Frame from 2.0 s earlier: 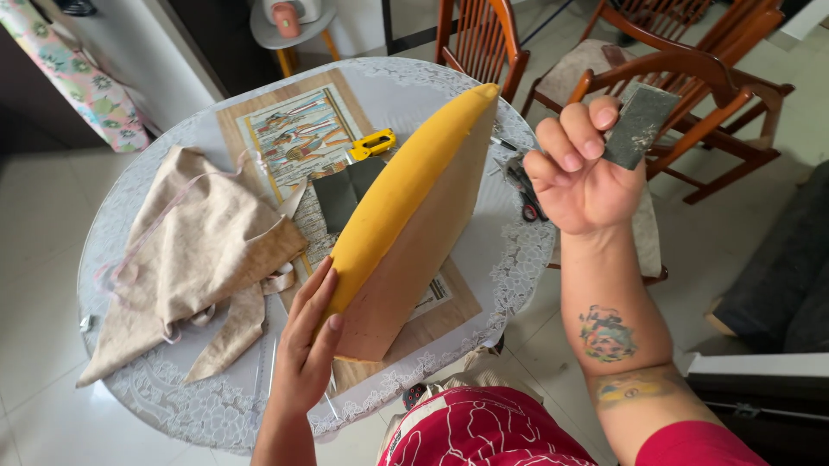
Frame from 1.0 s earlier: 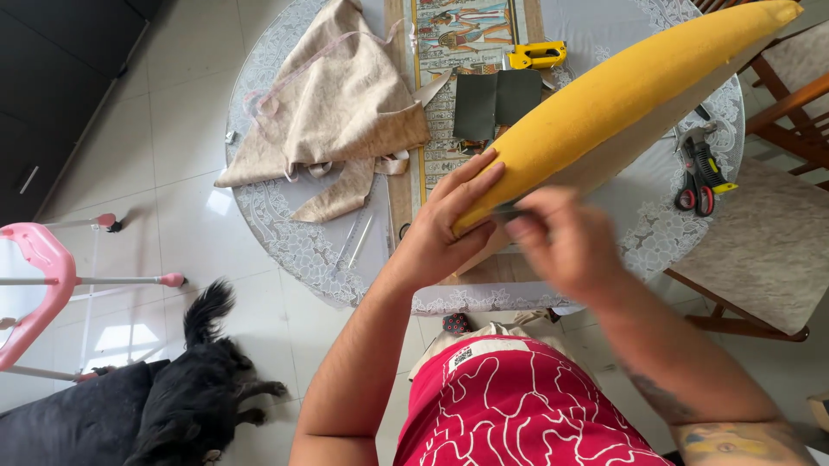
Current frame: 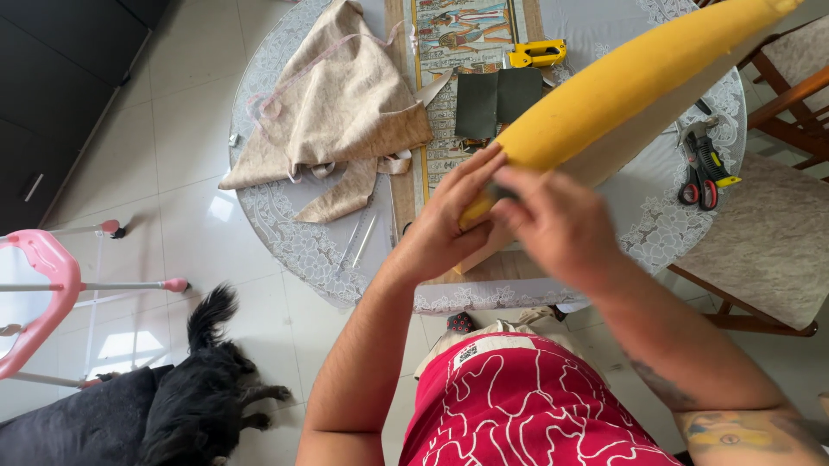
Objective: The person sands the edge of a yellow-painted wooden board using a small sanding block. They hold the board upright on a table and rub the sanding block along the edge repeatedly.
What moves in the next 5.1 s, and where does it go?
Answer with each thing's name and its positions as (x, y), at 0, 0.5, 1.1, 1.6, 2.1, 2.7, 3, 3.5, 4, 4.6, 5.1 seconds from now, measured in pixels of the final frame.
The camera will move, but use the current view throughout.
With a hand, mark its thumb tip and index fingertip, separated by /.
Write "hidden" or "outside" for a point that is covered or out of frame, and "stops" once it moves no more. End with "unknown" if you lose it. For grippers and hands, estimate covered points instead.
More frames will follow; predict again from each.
small dark sanding block: (503, 193) (480, 208) (516, 187) (527, 176) (530, 178) (556, 162) (573, 148) (564, 156) (553, 168) (588, 147) (566, 167)
right hand: (492, 214)/(499, 177) (481, 222)/(483, 191) (496, 208)/(500, 177) (515, 190)/(523, 164) (525, 193)/(540, 167) (543, 181)/(564, 149) (555, 170)/(573, 143) (554, 174)/(578, 147) (556, 178)/(582, 151) (571, 169)/(595, 145) (568, 180)/(593, 161)

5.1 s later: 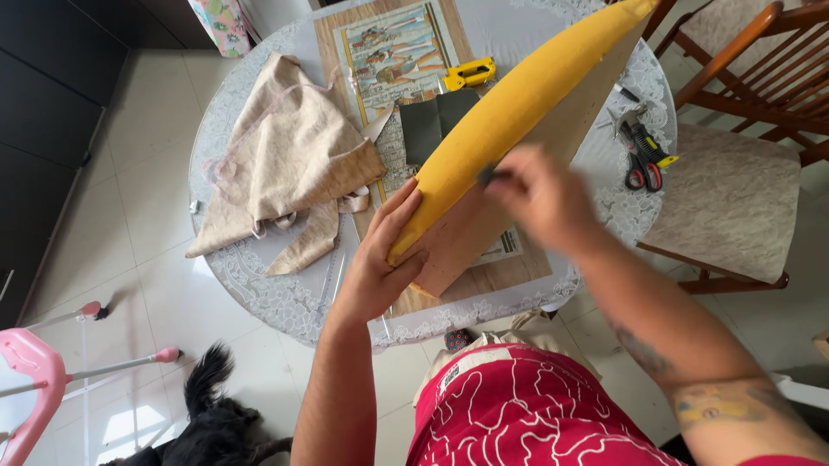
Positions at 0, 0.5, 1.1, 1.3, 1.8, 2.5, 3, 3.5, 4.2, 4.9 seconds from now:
yellow padded wooden board: (510, 142) (512, 146) (517, 143) (524, 141) (526, 143) (524, 145) (524, 143) (523, 140) (525, 147) (541, 142)
small dark sanding block: (492, 176) (435, 260) (494, 186) (433, 248) (430, 255) (501, 181) (537, 148) (550, 134) (523, 166) (649, 43)
left hand: (425, 255)/(421, 191) (428, 264)/(424, 190) (434, 259)/(430, 193) (431, 264)/(435, 192) (436, 267)/(438, 192) (436, 259)/(435, 193) (436, 258)/(434, 193) (438, 261)/(434, 194) (426, 245)/(426, 207) (434, 244)/(432, 207)
right hand: (497, 188)/(515, 166) (442, 270)/(441, 255) (490, 195)/(495, 200) (444, 254)/(450, 245) (443, 261)/(449, 253) (503, 185)/(505, 191) (534, 157)/(534, 171) (546, 137)/(545, 152) (536, 162)/(539, 170) (657, 35)/(645, 54)

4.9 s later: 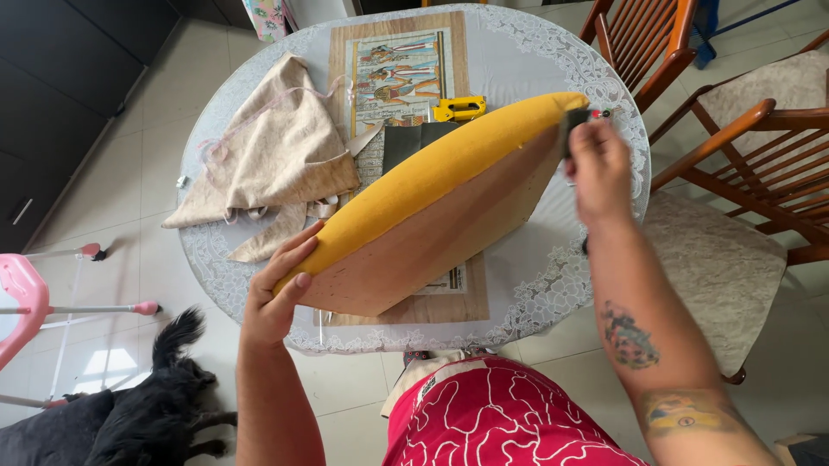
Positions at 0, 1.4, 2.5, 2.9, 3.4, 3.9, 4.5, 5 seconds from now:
yellow padded wooden board: (438, 202) (438, 201) (431, 199) (435, 196) (431, 195) (410, 197) (379, 200) (358, 199)
small dark sanding block: (575, 127) (589, 117) (553, 125) (500, 150) (521, 138) (510, 129) (449, 159) (445, 162)
left hand: (309, 276)/(317, 243) (313, 277)/(322, 244) (304, 281)/(313, 249) (312, 277)/(324, 246) (307, 274)/(319, 246) (299, 278)/(311, 250) (284, 267)/(297, 240) (279, 262)/(288, 232)
right hand: (581, 121)/(572, 136) (592, 118)/(583, 134) (550, 127)/(546, 140) (505, 159)/(513, 162) (522, 146)/(524, 146) (510, 130)/(516, 141) (446, 162)/(453, 170) (443, 163)/(456, 174)

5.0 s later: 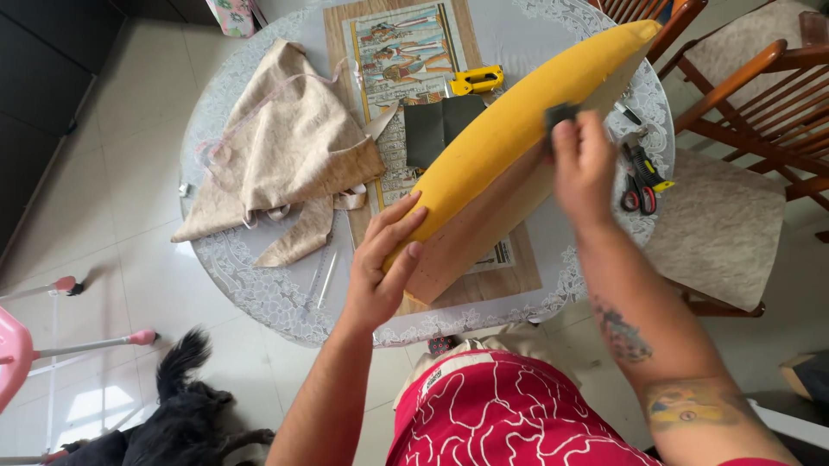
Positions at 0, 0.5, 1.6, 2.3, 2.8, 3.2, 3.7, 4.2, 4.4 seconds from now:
yellow padded wooden board: (505, 162) (500, 163) (511, 151) (517, 151) (514, 153) (510, 146) (494, 150) (484, 157) (486, 157)
small dark sanding block: (560, 119) (546, 128) (501, 173) (510, 165) (476, 193) (439, 228) (435, 222) (436, 214) (440, 216)
left hand: (416, 245)/(422, 210) (416, 241)/(421, 206) (448, 265)/(429, 192) (457, 268)/(436, 193) (458, 268)/(433, 193) (459, 274)/(429, 192) (450, 288)/(420, 192) (375, 257)/(413, 187) (375, 258)/(415, 190)
right hand: (564, 119)/(567, 132) (546, 129)/(548, 141) (503, 179)/(510, 185) (512, 171)/(515, 180) (480, 200)/(490, 204) (444, 232)/(452, 229) (437, 232)/(447, 229) (438, 222)/(449, 222) (443, 226)/(453, 226)

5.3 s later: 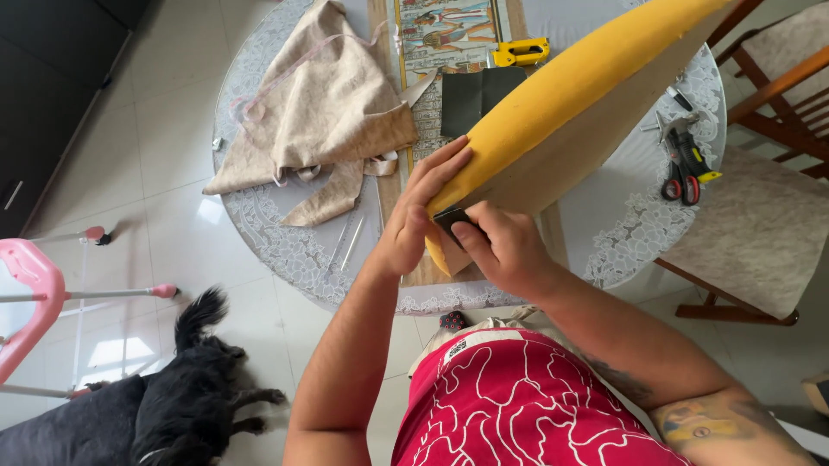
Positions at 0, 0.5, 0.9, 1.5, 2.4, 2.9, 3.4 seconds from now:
yellow padded wooden board: (563, 124) (561, 124) (561, 136) (546, 151) (573, 133) (573, 132) (588, 131)
small dark sanding block: (453, 223) (593, 167) (593, 112) (584, 104) outside (716, 23) (710, 53)
left hand: (419, 208)/(470, 150) (434, 216)/(436, 204) (446, 232)/(445, 224) (596, 264)/(603, 239) (458, 219)/(450, 168) (461, 226)/(457, 176) (485, 227)/(483, 180)
right hand: (461, 229)/(467, 225) (595, 166)/(592, 176) (596, 106)/(592, 92) (583, 108)/(576, 85) outside/(739, 15) (732, 19)/(715, 45) (724, 49)/(701, 71)

